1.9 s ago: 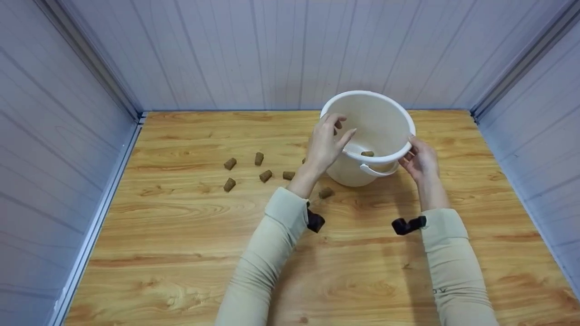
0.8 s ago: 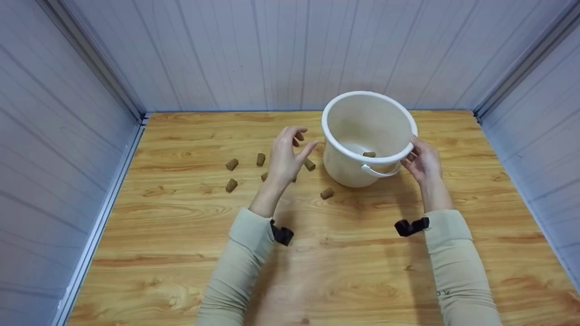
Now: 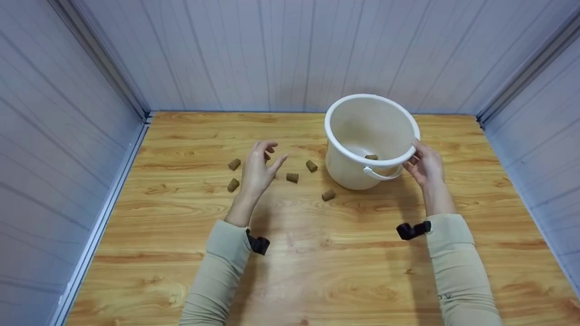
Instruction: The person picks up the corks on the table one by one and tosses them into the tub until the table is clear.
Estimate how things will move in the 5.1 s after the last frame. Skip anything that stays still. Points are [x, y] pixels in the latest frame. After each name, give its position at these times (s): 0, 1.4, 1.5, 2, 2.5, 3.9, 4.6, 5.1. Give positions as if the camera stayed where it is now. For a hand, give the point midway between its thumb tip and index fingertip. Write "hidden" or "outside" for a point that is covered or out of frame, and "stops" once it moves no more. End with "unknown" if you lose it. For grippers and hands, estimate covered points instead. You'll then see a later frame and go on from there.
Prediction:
left hand: [279, 148] [244, 170] [242, 172] [236, 178] [233, 181] [230, 182] [231, 183] [236, 179]

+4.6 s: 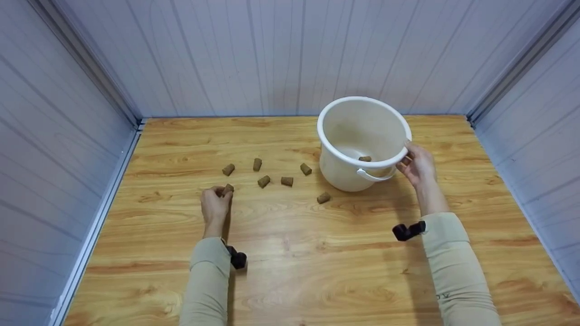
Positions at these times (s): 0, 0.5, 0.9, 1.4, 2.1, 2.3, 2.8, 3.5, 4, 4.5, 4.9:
brown cork: [227, 189] [232, 185] [239, 182] [250, 178] [270, 169] [278, 168] [298, 160] [322, 145] [339, 138] [349, 132] hidden
left hand: [226, 189] [231, 184] [237, 182] [248, 178] [269, 169] [277, 166] [296, 159] [320, 144] [337, 137] [346, 132] [347, 130]

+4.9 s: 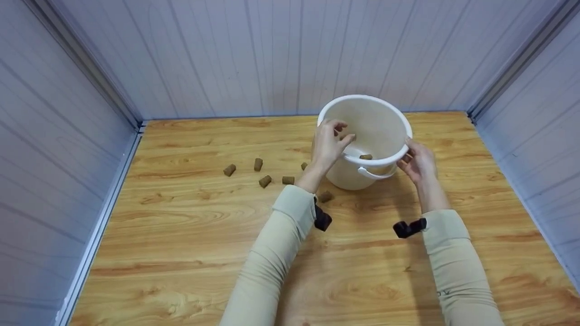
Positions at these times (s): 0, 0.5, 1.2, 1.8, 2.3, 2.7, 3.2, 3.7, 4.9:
left hand: [347, 129] [348, 127] [346, 135] [333, 147] [327, 163] [323, 176] [322, 184] [322, 190] [322, 195]

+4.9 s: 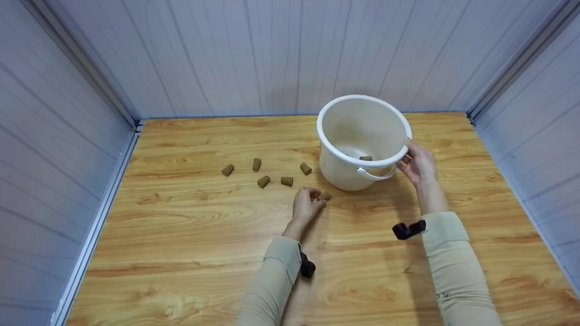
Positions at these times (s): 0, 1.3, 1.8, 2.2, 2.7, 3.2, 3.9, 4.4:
brown cork: [324, 197] [323, 197] [323, 195] [326, 189] [332, 186] [338, 178] [353, 155] [356, 141]
left hand: [321, 196] [320, 195] [320, 192] [321, 189] [328, 185] [334, 177] [349, 155] [352, 140]

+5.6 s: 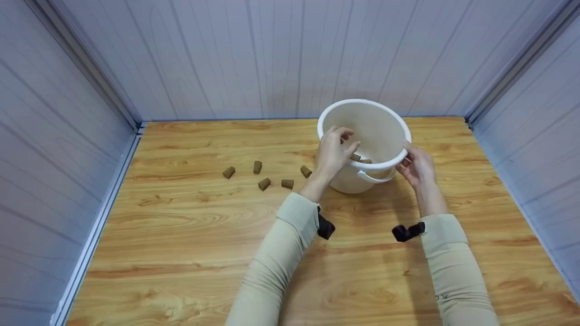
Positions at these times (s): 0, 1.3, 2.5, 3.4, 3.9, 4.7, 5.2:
left hand: [353, 137] [325, 143] [287, 167] [269, 177] [266, 179] [261, 182] [262, 182]

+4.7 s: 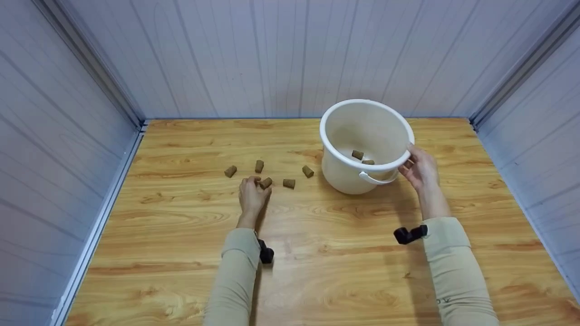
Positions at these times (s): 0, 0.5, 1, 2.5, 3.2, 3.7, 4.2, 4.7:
brown cork: [266, 183] [265, 182] [266, 182] [276, 165] [302, 152] [322, 143] [339, 141] [353, 137]
left hand: [263, 181] [263, 182] [264, 183] [274, 165] [300, 152] [319, 144] [336, 142] [350, 138]

